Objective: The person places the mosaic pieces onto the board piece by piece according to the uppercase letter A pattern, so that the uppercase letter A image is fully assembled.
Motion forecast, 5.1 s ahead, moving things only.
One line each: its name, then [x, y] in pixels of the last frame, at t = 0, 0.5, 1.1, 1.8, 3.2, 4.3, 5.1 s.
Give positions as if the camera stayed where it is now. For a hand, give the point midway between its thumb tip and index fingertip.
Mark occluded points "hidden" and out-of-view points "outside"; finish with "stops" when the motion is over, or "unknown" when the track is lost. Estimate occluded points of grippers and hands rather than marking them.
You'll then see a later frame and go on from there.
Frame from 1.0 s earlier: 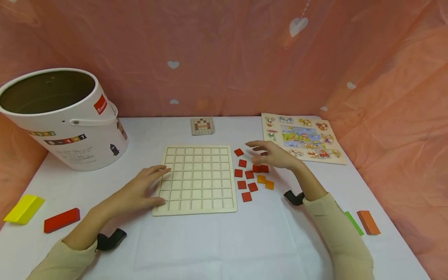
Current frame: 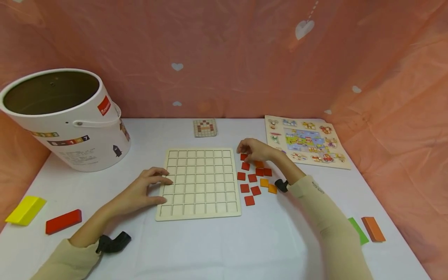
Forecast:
red square tile: [244, 156] [241, 153] [203, 150] [201, 153] stops
red square tile: [246, 166] [246, 166] hidden hidden [245, 168] [192, 160] [191, 161]
right hand: [239, 158] [235, 154] [198, 150] [199, 151] [239, 168] [189, 158] [190, 175]

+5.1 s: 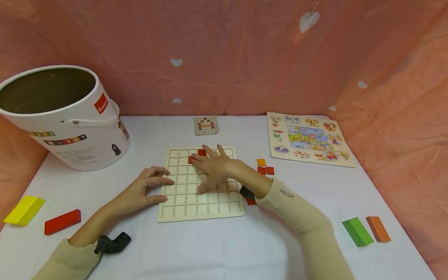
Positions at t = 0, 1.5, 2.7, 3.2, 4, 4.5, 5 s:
red square tile: [270, 170] [271, 172] [222, 155] [214, 159] stops
right hand: [190, 174] [268, 173] [219, 156] [210, 157] [209, 157] [233, 160] [239, 175]

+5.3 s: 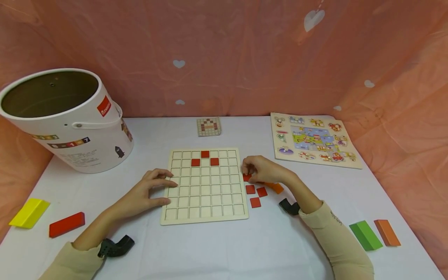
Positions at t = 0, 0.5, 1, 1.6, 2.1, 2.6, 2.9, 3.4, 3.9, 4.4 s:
red square tile: [247, 177] [247, 171] [213, 156] [189, 169] [185, 169] stops
right hand: [244, 179] [241, 171] [210, 156] [185, 167] [181, 168] [180, 171] [180, 171] [188, 165] [254, 169] [265, 174]

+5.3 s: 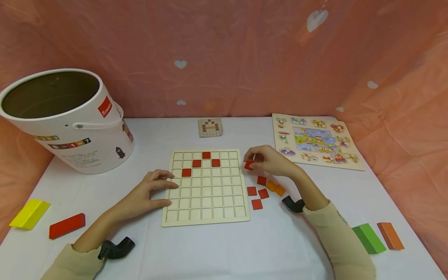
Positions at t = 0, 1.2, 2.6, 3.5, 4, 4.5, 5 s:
red square tile: [249, 166] [199, 171] [185, 183] stops
red square tile: [262, 180] [262, 180] [262, 180] [262, 181] [262, 181] [221, 177] [186, 187]
right hand: [245, 165] [195, 169] [184, 201] [258, 181] [257, 182] [219, 175] [183, 187]

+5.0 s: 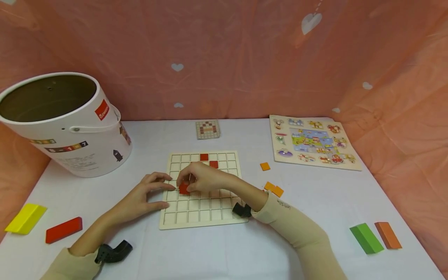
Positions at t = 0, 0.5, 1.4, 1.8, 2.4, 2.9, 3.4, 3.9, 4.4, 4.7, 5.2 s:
red square tile: [249, 192] [249, 192] [249, 192] [249, 192] [250, 194] [244, 183] [224, 172] stops
right hand: [181, 189] [181, 193] [184, 213] [232, 193] [247, 194] [240, 183] [221, 169] [221, 171] [221, 173] [230, 178] [253, 195]

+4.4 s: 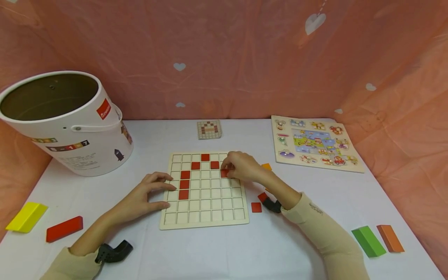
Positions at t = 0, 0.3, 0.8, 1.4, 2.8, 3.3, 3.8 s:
red square tile: [262, 197] [262, 197] [262, 197] [264, 196] [233, 182] [226, 183] [225, 183]
right hand: [223, 173] [231, 178] [254, 196] [255, 198] [230, 180] [221, 180] [224, 185]

